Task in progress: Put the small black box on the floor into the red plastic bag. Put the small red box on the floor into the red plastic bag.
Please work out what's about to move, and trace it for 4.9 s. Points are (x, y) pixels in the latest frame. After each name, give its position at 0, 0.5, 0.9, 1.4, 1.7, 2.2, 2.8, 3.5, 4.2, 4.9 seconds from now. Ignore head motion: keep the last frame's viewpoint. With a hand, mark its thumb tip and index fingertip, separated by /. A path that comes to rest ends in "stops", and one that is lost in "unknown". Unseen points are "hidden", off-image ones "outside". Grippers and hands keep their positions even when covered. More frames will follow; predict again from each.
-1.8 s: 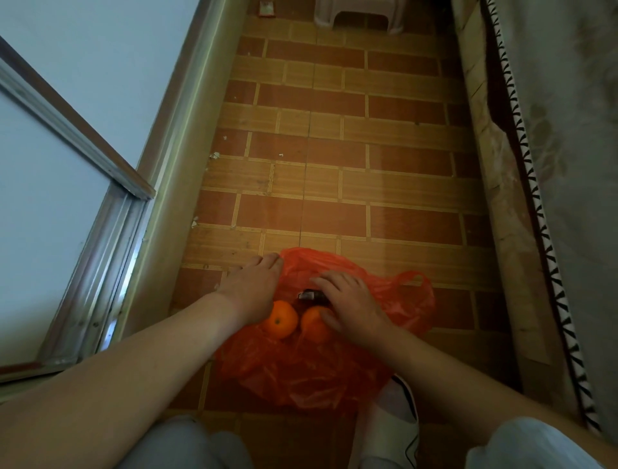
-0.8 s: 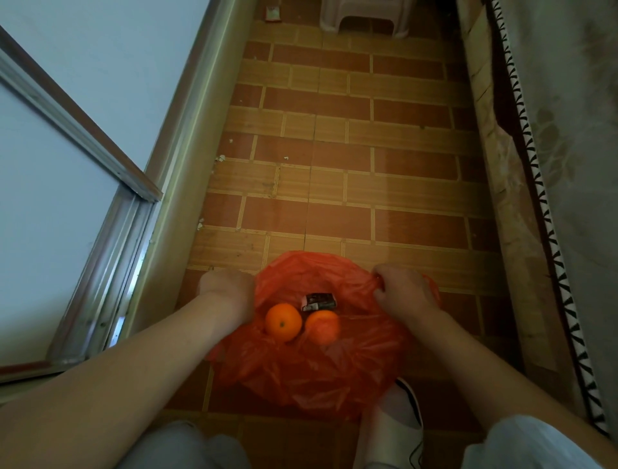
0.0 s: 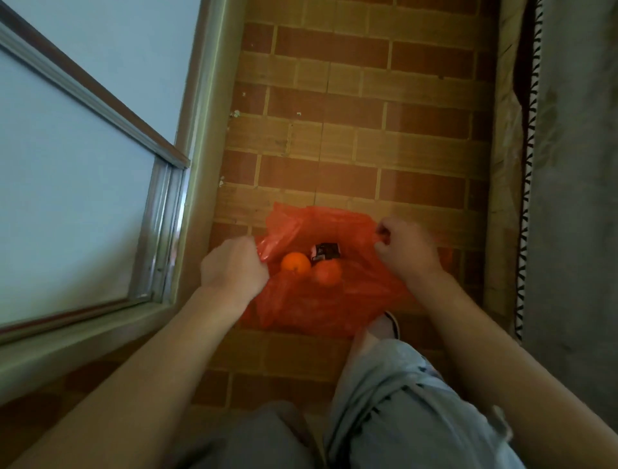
red plastic bag: (323, 278) (359, 366) hidden hidden hidden hidden hidden hidden hidden outside
small black box: (325, 251) (327, 308) hidden hidden hidden hidden hidden hidden hidden outside
left hand: (264, 257)/(262, 260) (212, 356)/(194, 321) unknown
right hand: (378, 241)/(377, 234) (512, 300)/(489, 290) unknown

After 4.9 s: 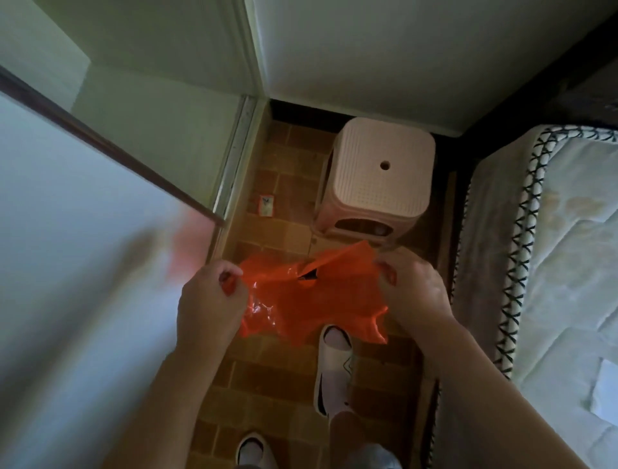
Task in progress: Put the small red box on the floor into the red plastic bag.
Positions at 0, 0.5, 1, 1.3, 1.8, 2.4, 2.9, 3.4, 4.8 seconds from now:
red plastic bag: (311, 298) (321, 274) (298, 274) (290, 274) (311, 274) (294, 274) (296, 273) (301, 268) (299, 297)
left hand: (243, 281)/(244, 272) (283, 261)/(285, 252) (262, 255)/(262, 247) (254, 252)/(255, 241) (280, 268)/(295, 254) (281, 284)/(282, 251) (267, 272)/(273, 267) (288, 263)/(267, 241) (269, 261)/(277, 259)
right hand: (383, 272)/(373, 261) (349, 260)/(344, 248) (316, 272)/(318, 249) (286, 280)/(291, 248) (279, 307)/(274, 277) (290, 291)/(288, 261) (309, 284)/(298, 267) (336, 276)/(346, 249) (292, 342)/(284, 330)

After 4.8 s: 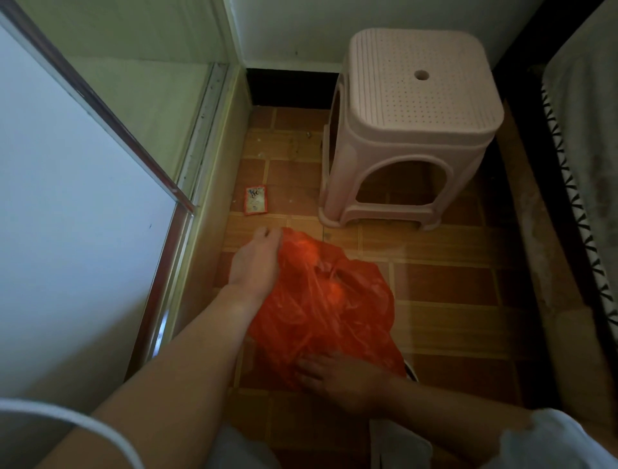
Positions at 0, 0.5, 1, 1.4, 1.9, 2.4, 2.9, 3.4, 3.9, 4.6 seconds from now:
red plastic bag: (323, 309) (306, 295) (316, 286) (328, 285) (328, 283) (344, 274) (343, 276) (323, 303) (305, 300) (302, 299)
small red box: (255, 200) (255, 200) (255, 200) (255, 200) (255, 200) (255, 200) (255, 200) (255, 200) (253, 200) (261, 221)
left hand: (268, 254)/(280, 249) (257, 290)/(273, 261) (281, 273)/(282, 243) (300, 277)/(283, 243) (277, 283)/(268, 245) (296, 289)/(281, 247) (278, 292)/(277, 251) (274, 297)/(272, 253) (257, 298)/(267, 260) (252, 292)/(257, 258)
right hand: (323, 391)/(305, 374) (334, 308)/(311, 272) (368, 267)/(350, 243) (361, 262)/(363, 231) (360, 247)/(342, 231) (312, 346)/(299, 305) (311, 333)/(299, 299) (280, 225)/(270, 200) (257, 223)/(250, 198) (267, 224)/(255, 208)

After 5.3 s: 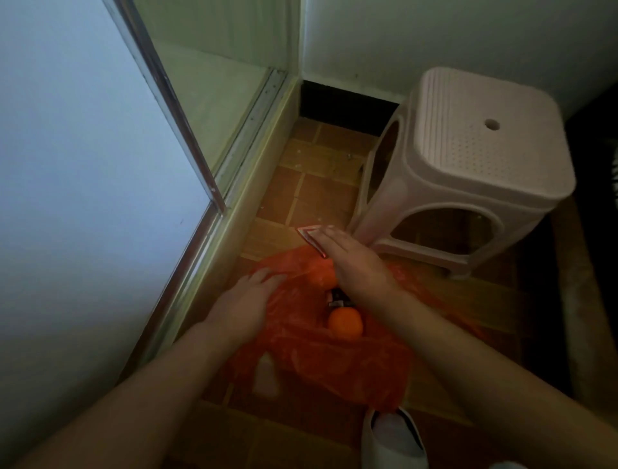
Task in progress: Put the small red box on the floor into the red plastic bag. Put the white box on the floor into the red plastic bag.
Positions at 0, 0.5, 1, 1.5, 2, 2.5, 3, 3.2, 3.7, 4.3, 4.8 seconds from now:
red plastic bag: (328, 329) (334, 327) (325, 327) (331, 323) (337, 326) (494, 394) hidden hidden hidden hidden hidden
small black box: (339, 298) (339, 298) (339, 298) (339, 298) (349, 308) hidden hidden hidden hidden hidden hidden
small red box: (313, 239) (329, 309) (313, 312) (313, 312) hidden hidden hidden hidden hidden hidden hidden
left hand: (266, 309)/(287, 272) (271, 294)/(283, 267) (263, 294)/(278, 266) (252, 297)/(260, 272) (253, 364)/(239, 363) (255, 430)/(252, 411) unknown
right hand: (334, 258)/(315, 230) (355, 321)/(330, 299) (365, 340)/(343, 312) (399, 318)/(401, 273) (437, 333)/(447, 341) outside unknown

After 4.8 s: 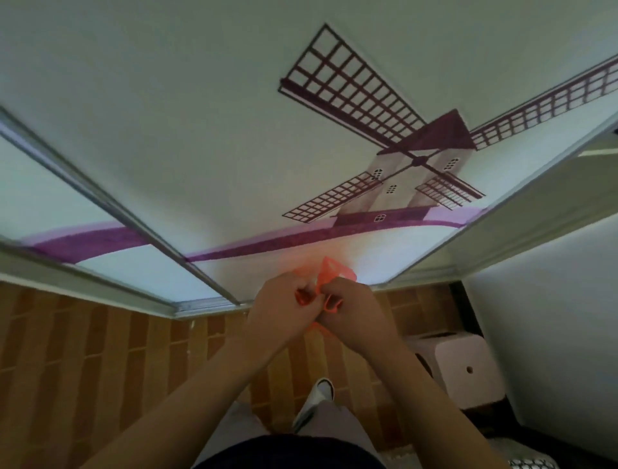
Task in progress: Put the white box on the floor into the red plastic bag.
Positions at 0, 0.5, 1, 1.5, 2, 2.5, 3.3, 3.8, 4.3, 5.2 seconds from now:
red plastic bag: (326, 282) (159, 322) outside outside outside outside outside outside outside hidden
left hand: (323, 294)/(317, 299) (134, 303)/(141, 296) outside outside outside outside outside unknown
right hand: (310, 307)/(313, 303) (172, 294)/(177, 301) outside outside outside outside outside outside unknown

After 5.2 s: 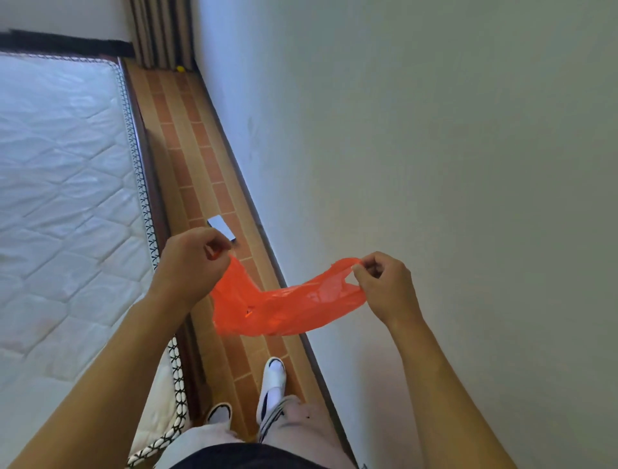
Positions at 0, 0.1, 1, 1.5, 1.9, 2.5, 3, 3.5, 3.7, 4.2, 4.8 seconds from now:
red plastic bag: (285, 308) (277, 295) (239, 229) (227, 213) (217, 193) (220, 203) (228, 221) (222, 235) (221, 237) (226, 245) (235, 247)
left hand: (224, 256)/(232, 250) (215, 249)/(222, 242) (173, 222)/(180, 216) (161, 204)/(165, 198) (169, 198)/(173, 192) (191, 202)/(193, 198) (195, 215)/(198, 212) (189, 219)/(192, 214) (189, 220)/(190, 214) (195, 226)/(189, 213) (212, 242)/(200, 222)
right hand: (358, 267)/(357, 273) (343, 251)/(342, 256) (284, 186)/(283, 190) (270, 172)/(269, 176) (247, 170)/(247, 173) (245, 200)/(247, 203) (252, 208)/(254, 212) (245, 213)/(250, 208) (238, 211)/(239, 201) (212, 244)/(208, 228) (215, 246)/(214, 232)

